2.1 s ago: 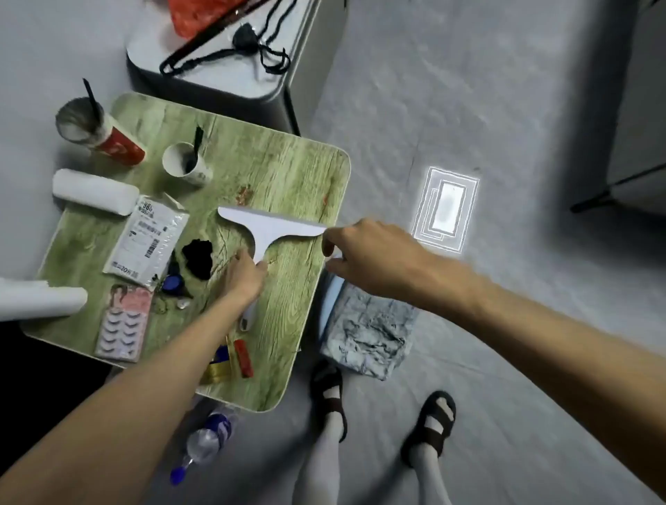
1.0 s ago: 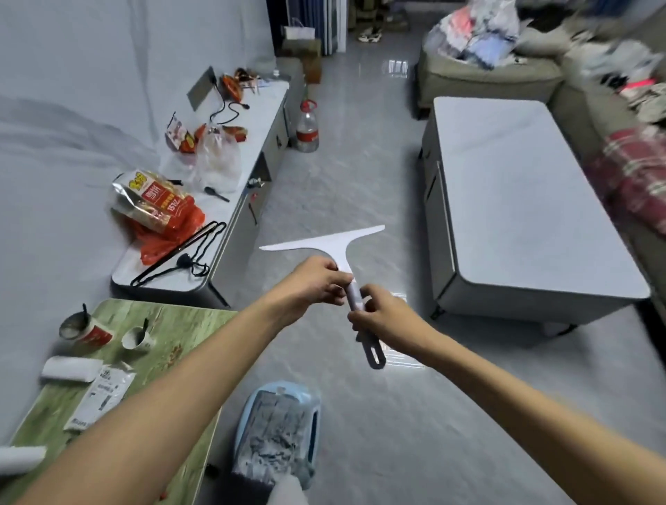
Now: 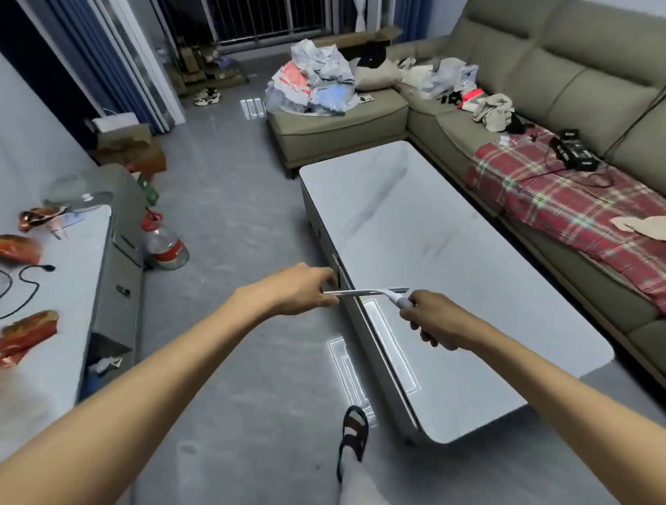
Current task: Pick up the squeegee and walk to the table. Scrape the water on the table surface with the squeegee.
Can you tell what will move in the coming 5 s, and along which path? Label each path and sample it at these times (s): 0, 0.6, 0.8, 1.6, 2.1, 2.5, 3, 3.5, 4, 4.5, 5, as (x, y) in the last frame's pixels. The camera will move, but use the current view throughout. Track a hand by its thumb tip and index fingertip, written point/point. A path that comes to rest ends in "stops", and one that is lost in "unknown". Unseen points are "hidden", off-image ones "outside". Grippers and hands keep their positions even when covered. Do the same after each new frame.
white squeegee: (391, 296) (353, 151) (351, 125) (389, 133) (404, 132) (394, 147) (416, 148) (401, 141) (379, 140) (363, 141) (369, 161)
left hand: (337, 293)/(332, 283) (297, 143)/(311, 146) (307, 117)/(314, 122) (353, 133)/(356, 132) (359, 156)/(365, 154) (360, 155)/(366, 153) (361, 157)/(367, 155) (357, 149)/(361, 149) (350, 149)/(350, 148) (343, 142)/(346, 144) (343, 154)/(348, 153)
right hand: (395, 293)/(407, 311) (358, 157)/(361, 169) (357, 132)/(359, 143) (386, 136)/(390, 138) (402, 138)/(403, 138) (389, 153)/(394, 150) (410, 153)/(413, 154) (396, 144)/(400, 146) (378, 145)/(382, 146) (366, 142)/(368, 149) (375, 162)/(377, 167)

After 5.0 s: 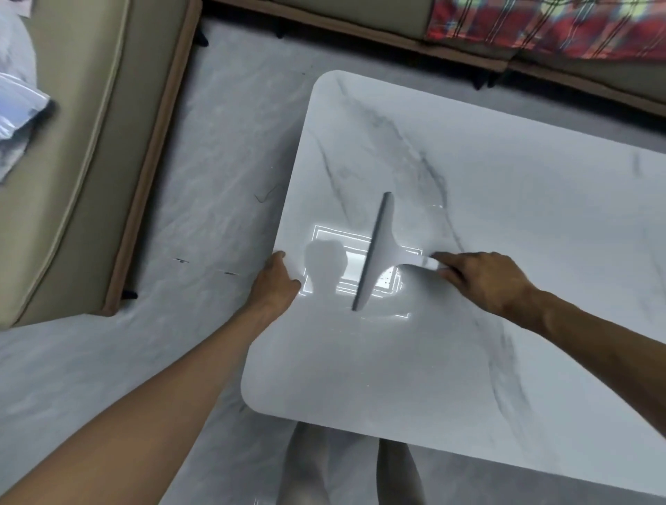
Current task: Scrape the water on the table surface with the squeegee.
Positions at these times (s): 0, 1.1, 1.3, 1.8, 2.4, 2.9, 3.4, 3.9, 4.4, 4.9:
white squeegee: (395, 255) (381, 315) (284, 374) (387, 347) (298, 415) (406, 405) (419, 421) (501, 431) (530, 409) (407, 445)
left hand: (292, 281)/(280, 251) (267, 322)/(255, 301) (249, 358)/(237, 338) (260, 396)/(247, 374) (258, 432)/(247, 414) (305, 423)/(300, 399) (356, 432)/(352, 399) (395, 422)/(389, 397) (397, 415)/(389, 397) (349, 411)/(344, 407)
right hand: (447, 267)/(438, 260) (424, 320)/(405, 305) (319, 367)/(309, 353) (427, 349)/(408, 337) (338, 405)/(327, 393) (448, 410)/(432, 389) (462, 417)/(444, 403) (541, 426)/(517, 409) (579, 405)/(558, 392) (438, 436)/(425, 420)

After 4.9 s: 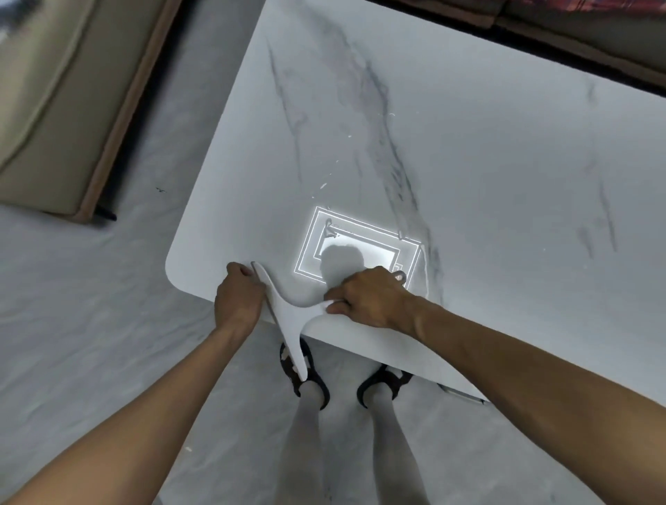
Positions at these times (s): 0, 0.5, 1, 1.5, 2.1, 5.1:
white squeegee: (301, 314) (391, 244) (237, 267) (383, 191) (355, 24) (559, 179)
left hand: (253, 280)/(249, 277) (262, 267)/(259, 260) (208, 239)/(198, 229) (296, 209)/(278, 182) (320, 182)/(286, 158) (366, 179)/(359, 153)
right hand: (330, 306)/(327, 301) (430, 249)/(429, 249) (267, 255)/(268, 254) (428, 187)/(419, 189) (383, 51)/(379, 42) (584, 208)/(586, 187)

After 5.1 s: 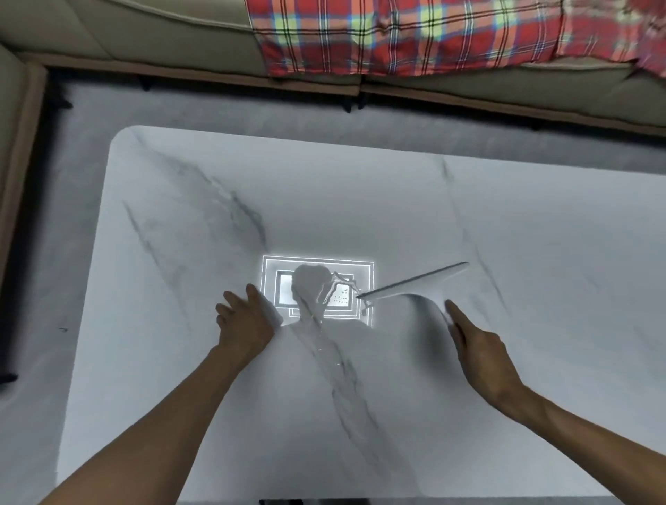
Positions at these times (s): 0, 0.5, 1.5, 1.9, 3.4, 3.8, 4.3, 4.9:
white squeegee: (430, 289) (340, 205) (275, 460) (415, 383) (251, 504) (355, 472) (532, 407) outside
left hand: (256, 322)/(245, 290) (263, 355)/(248, 317) (242, 449)/(234, 420) (294, 451)/(280, 414) outside/(214, 499) (277, 501)/(277, 473) (387, 475)/(383, 450) (385, 489)/(367, 472)
right hand: (455, 320)/(454, 292) (360, 230)/(357, 214) (303, 449)/(295, 433) (456, 391)/(445, 378) (282, 498)/(274, 477) (398, 471)/(382, 452) (581, 424)/(564, 405) outside/(437, 501)

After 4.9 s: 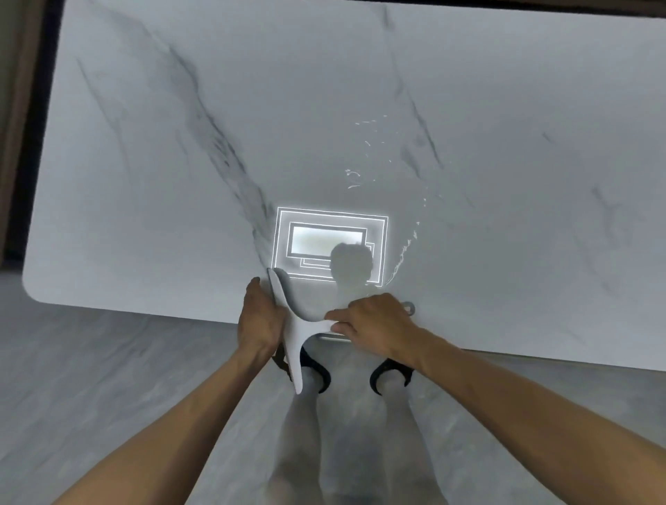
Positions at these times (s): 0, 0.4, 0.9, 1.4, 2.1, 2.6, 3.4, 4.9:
white squeegee: (305, 328) (416, 302) (462, 300) (502, 270) (352, 320) (486, 197) (335, 208) (445, 77)
left hand: (281, 301)/(269, 289) (326, 309)/(318, 273) (363, 297)/(343, 268) (368, 296)/(344, 267) (297, 297)/(277, 278) (316, 250)/(314, 238) (268, 226)/(265, 220) (346, 170)/(346, 183)
right hand: (336, 321)/(330, 316) (453, 298)/(439, 291) (493, 294)/(473, 286) (546, 258)/(525, 253) (380, 302)/(367, 297) (527, 189)/(514, 187) (364, 194)/(354, 195) (496, 83)/(476, 73)

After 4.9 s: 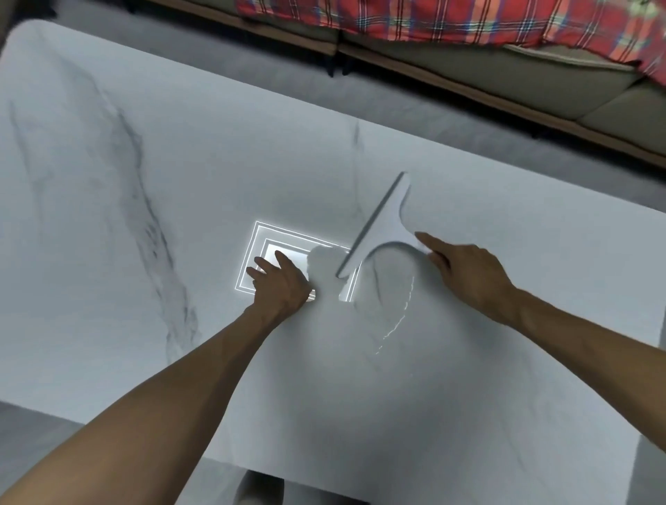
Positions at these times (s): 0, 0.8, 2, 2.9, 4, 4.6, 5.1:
white squeegee: (393, 231) (419, 170) (544, 302) (566, 282) (508, 408) (353, 421) (537, 421)
left hand: (285, 282)/(285, 292) (342, 288)/(323, 257) unknown
right hand: (440, 256)/(424, 235) (453, 203)/(445, 182) (581, 328)/(578, 301) (577, 318)/(579, 293) (550, 454)/(539, 425) (397, 423)/(391, 407) (592, 457)/(576, 438)

